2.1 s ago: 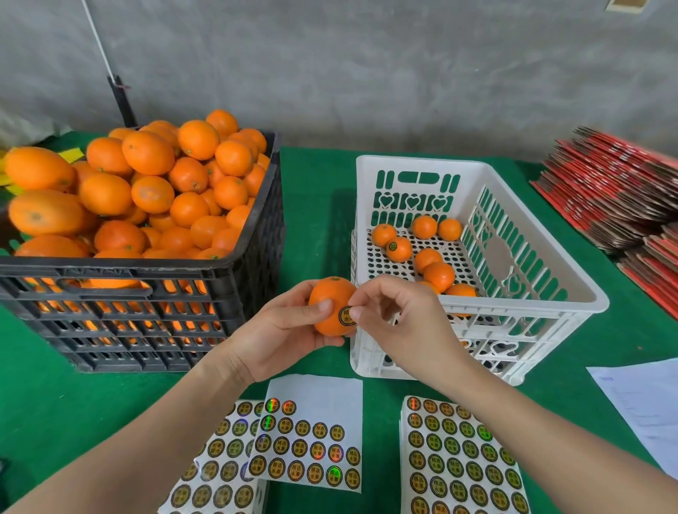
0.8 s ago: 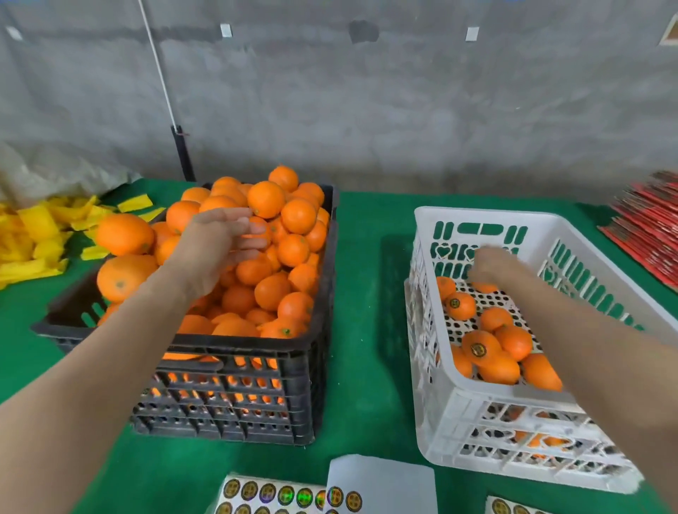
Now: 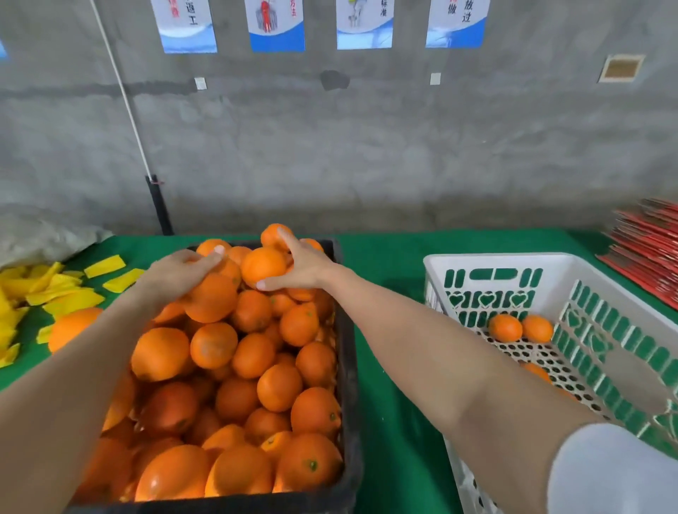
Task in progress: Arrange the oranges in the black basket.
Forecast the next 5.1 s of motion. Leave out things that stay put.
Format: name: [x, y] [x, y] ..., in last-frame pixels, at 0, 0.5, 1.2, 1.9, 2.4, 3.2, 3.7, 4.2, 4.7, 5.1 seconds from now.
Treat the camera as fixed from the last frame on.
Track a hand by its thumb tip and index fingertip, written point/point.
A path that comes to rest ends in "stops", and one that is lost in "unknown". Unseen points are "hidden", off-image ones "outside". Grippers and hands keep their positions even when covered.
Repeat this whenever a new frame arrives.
orange: hidden hidden hidden hidden [325, 410] [325, 410] [325, 410] [325, 410] [325, 410] [333, 427]
dark orange: hidden hidden hidden [235, 400] [252, 433] stops
orange: [275, 236] [275, 236] [275, 236] [275, 236] [275, 236] [276, 236] [282, 236] [262, 275] hidden hidden
left hand: [224, 246]/[208, 259] [246, 283]/[216, 266] [211, 314]/[187, 298] [215, 314]/[178, 282] [217, 262]/[208, 250] [270, 288]/[257, 263] [271, 293]/[252, 261] [261, 293]/[250, 259] [228, 282]/[212, 307] [213, 346]/[178, 327]
right hand: [255, 285]/[277, 231] [262, 255]/[284, 251] [264, 295]/[296, 256] [233, 431]/[224, 345] [279, 247]/[289, 224] [266, 237]/[287, 214] [274, 243]/[294, 226] [257, 263]/[268, 288] [288, 258]/[279, 261] [243, 487]/[226, 384]

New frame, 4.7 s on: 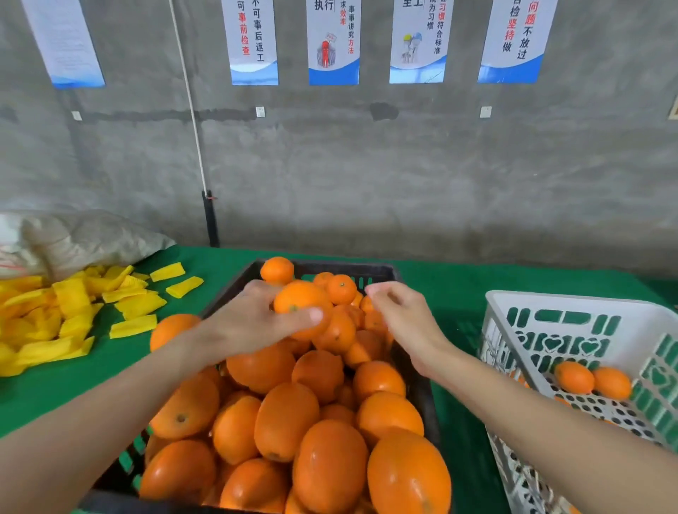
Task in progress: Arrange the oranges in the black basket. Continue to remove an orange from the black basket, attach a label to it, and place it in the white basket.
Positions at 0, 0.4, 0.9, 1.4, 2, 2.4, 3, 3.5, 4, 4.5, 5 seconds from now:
orange: [409, 474] [401, 487] [400, 480] [418, 452] [501, 466] [490, 463] outside outside outside outside outside
large orange: hidden hidden hidden hidden [275, 476] [278, 493] stops
left hand: [328, 308]/[301, 328] [300, 367]/[265, 344] [222, 351]/[208, 313] [311, 416]/[305, 310] [302, 504]/[287, 382] [421, 418]/[384, 369] outside outside outside outside outside
right hand: [368, 286]/[359, 289] outside/[317, 407] [338, 496]/[339, 418] [394, 462]/[391, 408] [527, 439]/[456, 432] [513, 433]/[459, 435] outside outside outside outside outside

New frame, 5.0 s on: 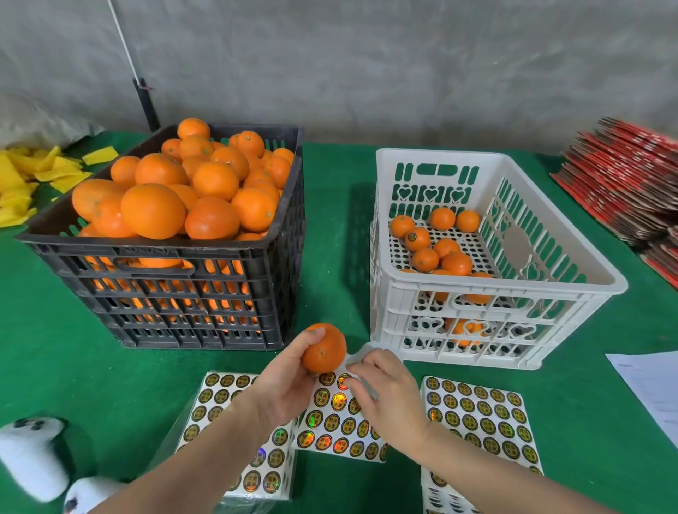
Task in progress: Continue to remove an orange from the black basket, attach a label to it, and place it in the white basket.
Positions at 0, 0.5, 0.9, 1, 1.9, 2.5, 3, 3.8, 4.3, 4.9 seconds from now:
orange: [323, 349] [322, 348] [322, 353] [321, 359] [349, 298] [366, 303] [413, 196] hidden hidden hidden
orange: [254, 208] [254, 208] [254, 208] [254, 208] [254, 208] [254, 208] [254, 208] [264, 203] [258, 170] [326, 308]
partly used sticker sheet: [343, 407] [343, 415] [347, 420] [354, 427] [344, 422] [344, 422] [344, 422] [344, 422] [343, 427] [353, 424]
round holographic sticker: [344, 382] [343, 378] [342, 384] [349, 370] [377, 307] [381, 302] [431, 190] hidden hidden hidden
left hand: [328, 335]/[343, 351] [329, 332]/[341, 356] [331, 339]/[343, 359] [334, 349]/[341, 365] [357, 296]/[361, 283] [361, 286]/[373, 293] [364, 195]/[373, 198] [255, 218]/[262, 189] [273, 183]/[237, 144] [346, 312]/[333, 307]
right hand: [346, 382]/[348, 369] [350, 374]/[346, 369] [349, 378]/[347, 380] [356, 368]/[352, 374] [373, 294]/[375, 301] [363, 297]/[368, 279] [393, 202]/[410, 170] [367, 202]/[361, 177] [343, 379]/[356, 362] [350, 380]/[348, 378]

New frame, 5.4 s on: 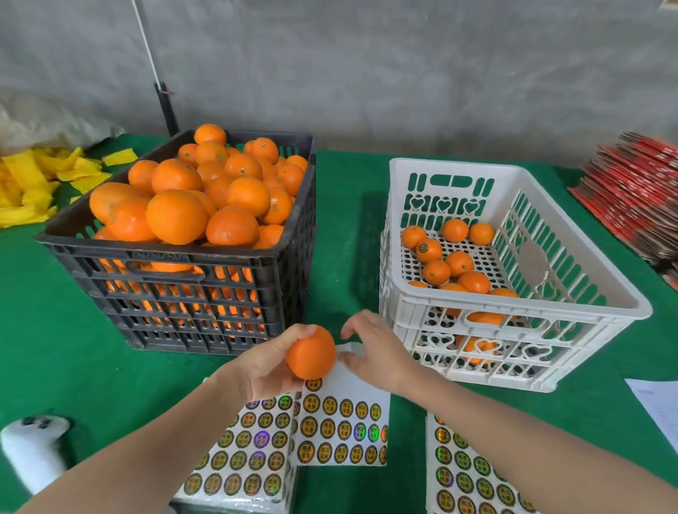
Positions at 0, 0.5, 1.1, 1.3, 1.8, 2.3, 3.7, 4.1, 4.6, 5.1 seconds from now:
orange: [310, 352] [311, 343] [308, 355] [320, 326] [339, 307] [347, 294] [485, 283] stops
orange: [248, 197] [248, 197] [248, 197] [248, 197] [248, 197] [248, 197] [253, 192] [274, 138] [338, 300] [292, 296]
partly used sticker sheet: [344, 408] [354, 399] [336, 415] [336, 415] [336, 415] [336, 415] [336, 415] [341, 418] [335, 385] [309, 339]
round holographic sticker: [314, 384] [323, 378] [344, 334] [351, 317] [349, 306] [362, 294] [493, 277] stops
round holographic sticker: hidden hidden [361, 413] [361, 413] [361, 413] [361, 413] [361, 413] [363, 416] [365, 386] [341, 328]
left hand: [326, 331]/[324, 344] [318, 319]/[326, 345] [329, 364]/[319, 343] [329, 322]/[333, 313] [338, 282]/[349, 292] [341, 269]/[353, 275] [264, 213]/[236, 168] [301, 155]/[250, 105] [361, 314]/[348, 310] [306, 306]/[311, 300]
right hand: [337, 353]/[341, 337] [317, 369]/[328, 371] [347, 332]/[344, 336] [352, 312]/[348, 310] [349, 295]/[349, 301] [356, 290]/[364, 284] [367, 224]/[359, 217] [327, 403]/[323, 353] [320, 354]/[326, 344] [348, 303]/[344, 290]

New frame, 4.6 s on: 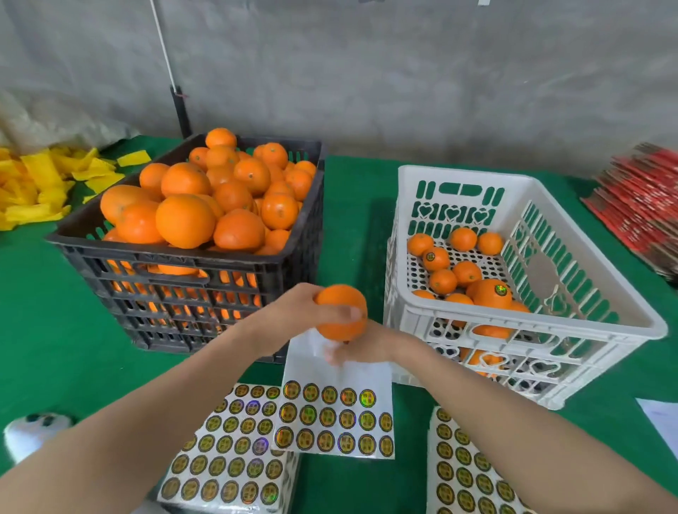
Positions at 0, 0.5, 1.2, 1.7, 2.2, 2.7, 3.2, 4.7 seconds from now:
orange: [340, 313] [293, 307] [253, 304] [295, 291] [305, 307] [337, 288] [340, 288] hidden
partly used sticker sheet: [337, 395] [311, 348] [317, 339] [319, 347] [335, 366] [330, 379] [332, 382] [332, 287]
round holographic sticker: [367, 397] [344, 338] [349, 334] [363, 337] [368, 320] [346, 299] [351, 294] hidden
left hand: [365, 325]/[352, 319] [309, 316]/[315, 307] [252, 310]/[287, 293] [296, 294]/[327, 282] [308, 299]/[332, 298] [336, 251]/[365, 292] [336, 253]/[364, 288] [330, 257]/[346, 217]
right hand: [323, 362]/[329, 352] [352, 312]/[348, 299] [343, 332]/[338, 312] [358, 333]/[350, 318] [369, 317]/[366, 314] [347, 294]/[346, 284] [351, 283]/[349, 281] [358, 287]/[368, 248]

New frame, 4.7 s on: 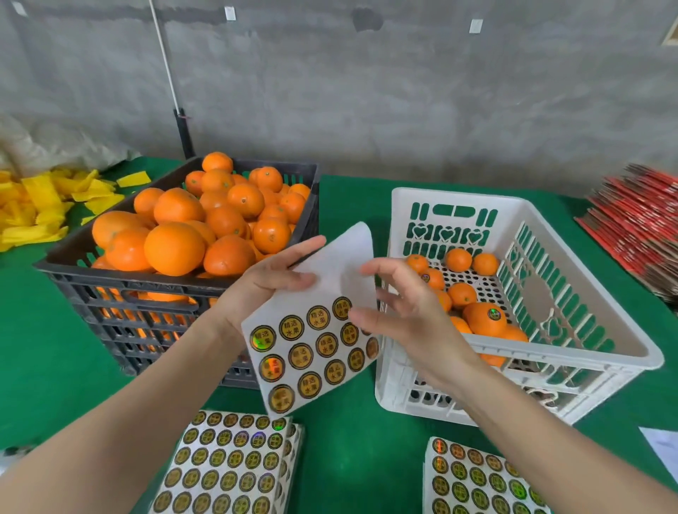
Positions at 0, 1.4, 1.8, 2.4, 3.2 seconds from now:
dark orange: [229, 258] [229, 258] [229, 258] [241, 223] [339, 254]
partly used sticker sheet: [314, 323] [316, 460] [302, 430] stops
round holographic sticker: [342, 308] [335, 339] [350, 291] [345, 275] [349, 252]
left hand: [317, 287]/[334, 245] [320, 435]/[316, 388] [267, 291]/[287, 273] [239, 251]/[253, 199] [327, 242]/[352, 240]
right hand: [343, 320]/[353, 280] [337, 338]/[334, 339] [351, 293]/[350, 290] [343, 276]/[343, 273] [345, 247]/[346, 249]

